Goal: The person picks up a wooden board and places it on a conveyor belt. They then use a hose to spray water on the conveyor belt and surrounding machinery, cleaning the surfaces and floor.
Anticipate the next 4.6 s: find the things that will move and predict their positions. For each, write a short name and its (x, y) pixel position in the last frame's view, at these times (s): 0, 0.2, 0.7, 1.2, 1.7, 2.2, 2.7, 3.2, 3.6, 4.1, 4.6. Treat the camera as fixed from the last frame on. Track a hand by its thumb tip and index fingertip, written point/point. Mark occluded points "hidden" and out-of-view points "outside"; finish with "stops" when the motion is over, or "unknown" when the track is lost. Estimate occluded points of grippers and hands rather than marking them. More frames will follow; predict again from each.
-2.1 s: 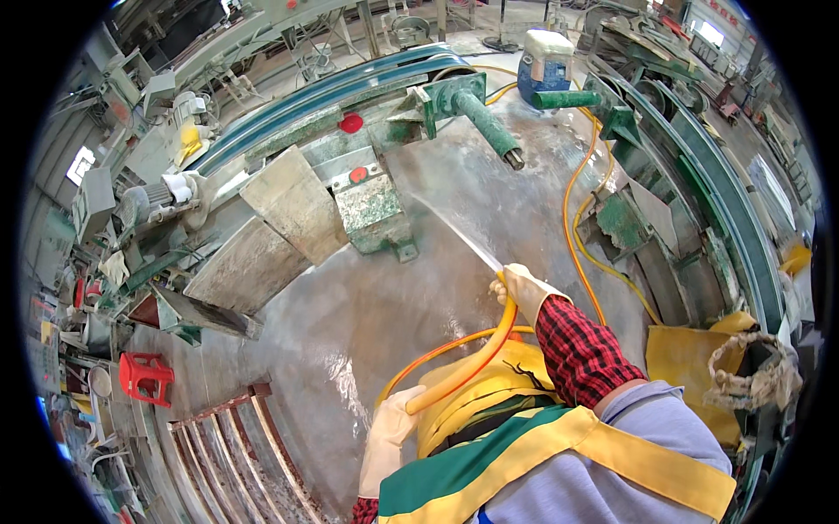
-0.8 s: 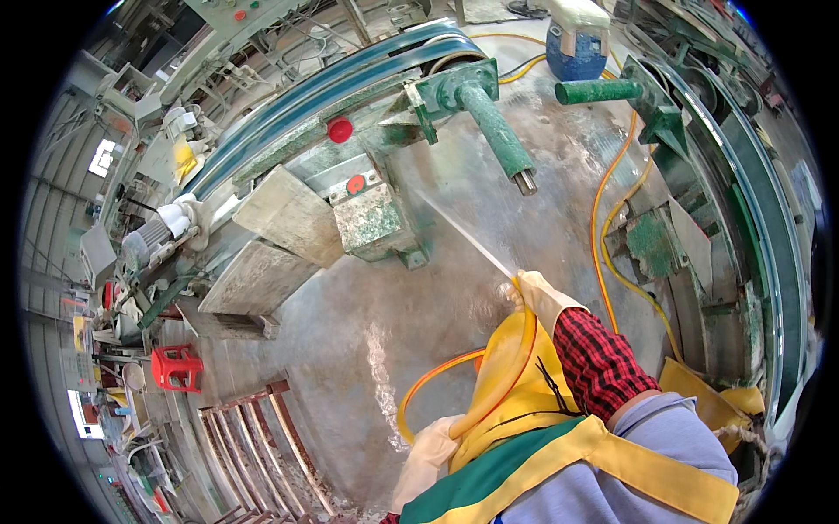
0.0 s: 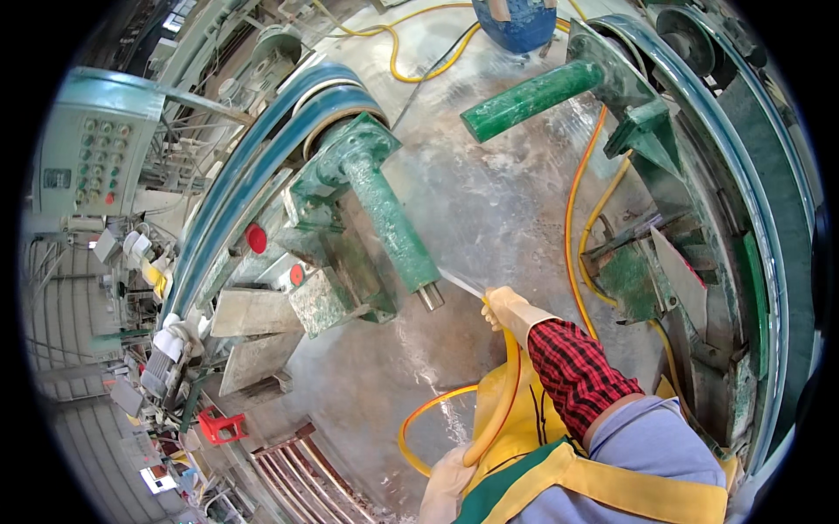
yellow water hose with red stripe: (507, 400) (523, 397) (536, 382) (529, 380) (472, 414) (495, 371) (462, 319) (414, 314) (409, 303) (402, 278) (399, 264)
right hand: (487, 296)/(485, 310) (508, 301)/(506, 314) (561, 283)/(547, 297) (578, 289)/(563, 296) (504, 325)/(493, 333) (572, 321)/(562, 316) (554, 298)/(546, 291) (515, 313)/(500, 305) (503, 303)/(489, 293) (507, 283)/(494, 272) (506, 270)/(491, 257)

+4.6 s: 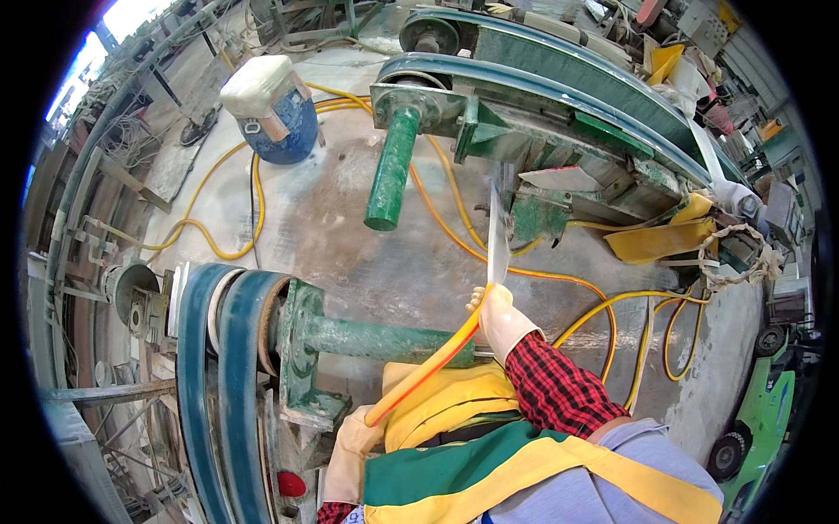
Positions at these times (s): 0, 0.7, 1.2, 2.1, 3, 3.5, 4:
yellow water hose with red stripe: (437, 360) (453, 355) (457, 352) (464, 355) (459, 355) stops
left hand: (388, 410)/(386, 413) (402, 414)/(404, 406) (412, 412)/(413, 402) (413, 410)/(416, 404) stops
right hand: (494, 286)/(479, 288) (500, 271)/(485, 279) (502, 263)/(489, 272) (504, 265)/(492, 276) (497, 261)/(482, 276) (496, 262)/(481, 276) (484, 264)/(473, 279)

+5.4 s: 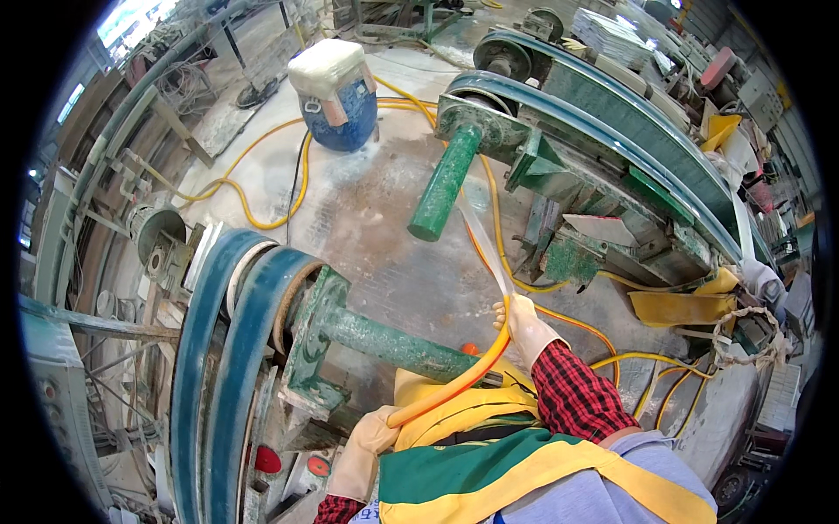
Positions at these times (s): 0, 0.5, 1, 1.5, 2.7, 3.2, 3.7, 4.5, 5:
yellow water hose with red stripe: (467, 377) (480, 373) (535, 346) (532, 349) (521, 295) (491, 320) (456, 327) (398, 315) (361, 290)
left hand: (411, 421)/(413, 416) (427, 420)/(427, 416) (525, 386)/(518, 371) (525, 393)/(512, 379) (544, 320)/(532, 330) (540, 345)/(533, 359) (500, 362)/(505, 374) (438, 326)/(452, 324) (397, 324)/(400, 331)
right hand: (510, 294)/(497, 305) (524, 288)/(509, 299) (550, 271)/(539, 278) (523, 274)/(516, 281) (483, 243)/(480, 251) (438, 282)/(439, 294) (401, 272)/(405, 284) (337, 264)/(341, 273) (307, 240)/(310, 250)

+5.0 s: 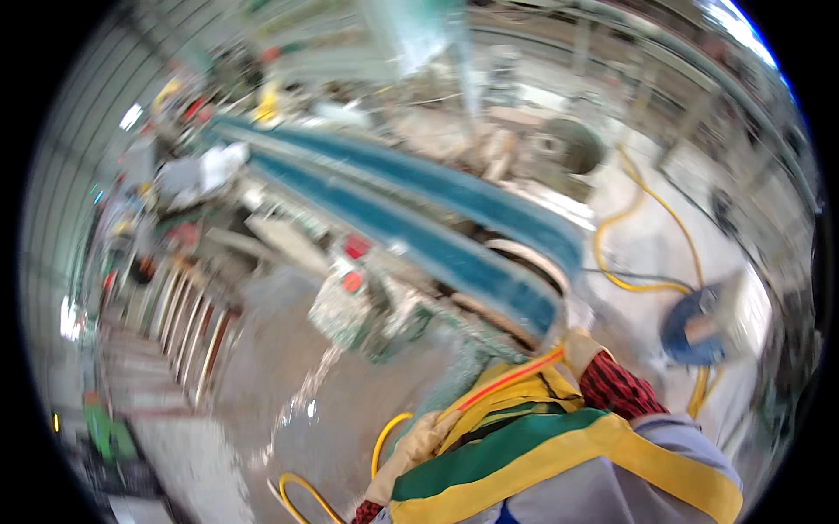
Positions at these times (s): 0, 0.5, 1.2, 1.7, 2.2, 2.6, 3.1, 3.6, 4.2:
yellow water hose with red stripe: (505, 381) (540, 356) (597, 354) (597, 383) (608, 387) (600, 408) (588, 402) (603, 386) (606, 382)
left hand: (457, 423)/(454, 417) (511, 386)/(496, 381) (572, 368)/(563, 375) (580, 407)/(567, 402) (587, 436)/(579, 438) (576, 459)/(574, 453) (548, 466)/(546, 464) (563, 438)/(565, 443) (572, 427)/(569, 432)
right hand: (569, 318)/(559, 321) (574, 328)/(571, 336) (624, 324)/(618, 324) (599, 342)/(594, 351) (601, 335)/(597, 343) (583, 356)/(581, 367) (582, 332)/(579, 346) (603, 318)/(598, 330) (611, 317)/(603, 328)

